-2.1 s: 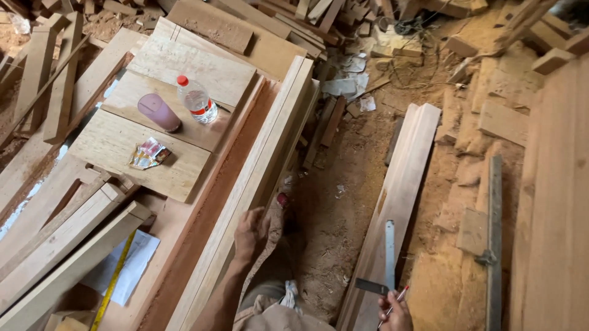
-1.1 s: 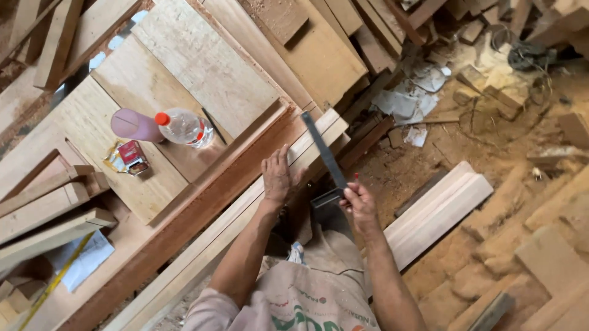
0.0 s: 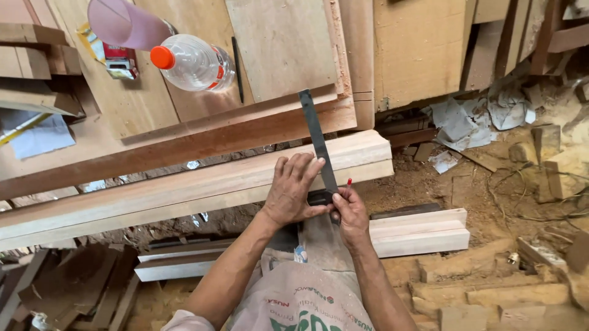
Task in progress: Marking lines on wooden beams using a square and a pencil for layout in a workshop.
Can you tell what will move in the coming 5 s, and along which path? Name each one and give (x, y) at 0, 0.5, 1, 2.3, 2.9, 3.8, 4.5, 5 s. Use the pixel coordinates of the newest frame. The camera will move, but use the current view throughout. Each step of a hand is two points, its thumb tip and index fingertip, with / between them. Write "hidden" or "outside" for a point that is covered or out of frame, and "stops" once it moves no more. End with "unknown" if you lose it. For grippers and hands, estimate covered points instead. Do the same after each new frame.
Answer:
metal try square: (321, 154) (324, 151) (328, 154) (326, 149) (328, 145) (318, 147) stops
red-capped pen: (349, 185) (356, 188) (356, 191) (355, 190) (356, 186) (371, 199) (349, 189) (348, 189)
left hand: (329, 211)/(323, 160) (319, 195)/(322, 162) (319, 188)/(323, 159) (315, 176)/(322, 153) (315, 179)/(321, 154) (319, 197)/(321, 163) stops
right hand: (336, 196)/(335, 191) (337, 198)/(341, 195) (339, 199)/(340, 197) (337, 198)/(339, 196) (339, 196)/(339, 194) (370, 184)/(355, 179) (334, 172)/(338, 168) (334, 173)/(336, 170)

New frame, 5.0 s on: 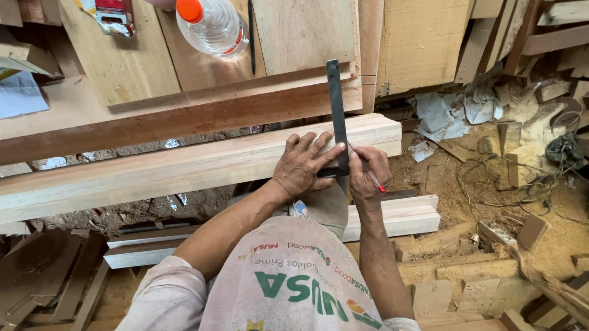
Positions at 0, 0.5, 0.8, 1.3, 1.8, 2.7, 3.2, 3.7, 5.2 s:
metal try square: (339, 127) (339, 126) (339, 127) (340, 127) (351, 126) (376, 119) (378, 120) (378, 118) (381, 115)
red-capped pen: (367, 168) (375, 180) (371, 183) (373, 186) (375, 185) (403, 181) (405, 181) (405, 178) (416, 152)
left hand: (334, 177)/(344, 145) (334, 178)/(343, 146) (335, 178)/(344, 146) (336, 178)/(344, 145) (350, 172)/(360, 141) (380, 148)/(387, 125) (379, 145)/(386, 124) (378, 147)/(385, 126) (372, 169)/(388, 135)
right hand: (353, 152)/(356, 149) (360, 163)/(363, 161) (357, 166)/(360, 164) (359, 168)/(360, 167) (362, 171)/(360, 168) (383, 171)/(386, 165) (383, 173)/(386, 167) (383, 171)/(386, 165) (409, 142)/(414, 142)

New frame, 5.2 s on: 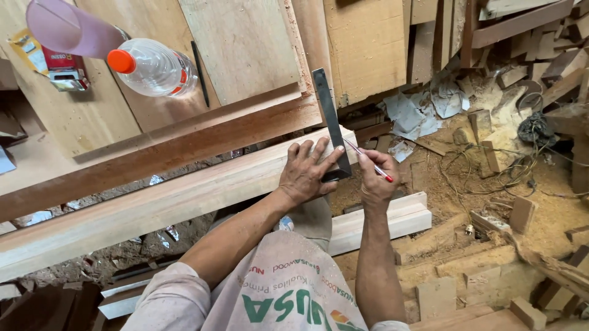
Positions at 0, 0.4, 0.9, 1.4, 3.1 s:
red-capped pen: (369, 161) (371, 166) (370, 168) (376, 171) (349, 162)
right hand: (361, 153)/(366, 151) (368, 157)/(368, 155) (362, 158)/(360, 154) (369, 162)/(367, 160) (340, 154)/(341, 169)

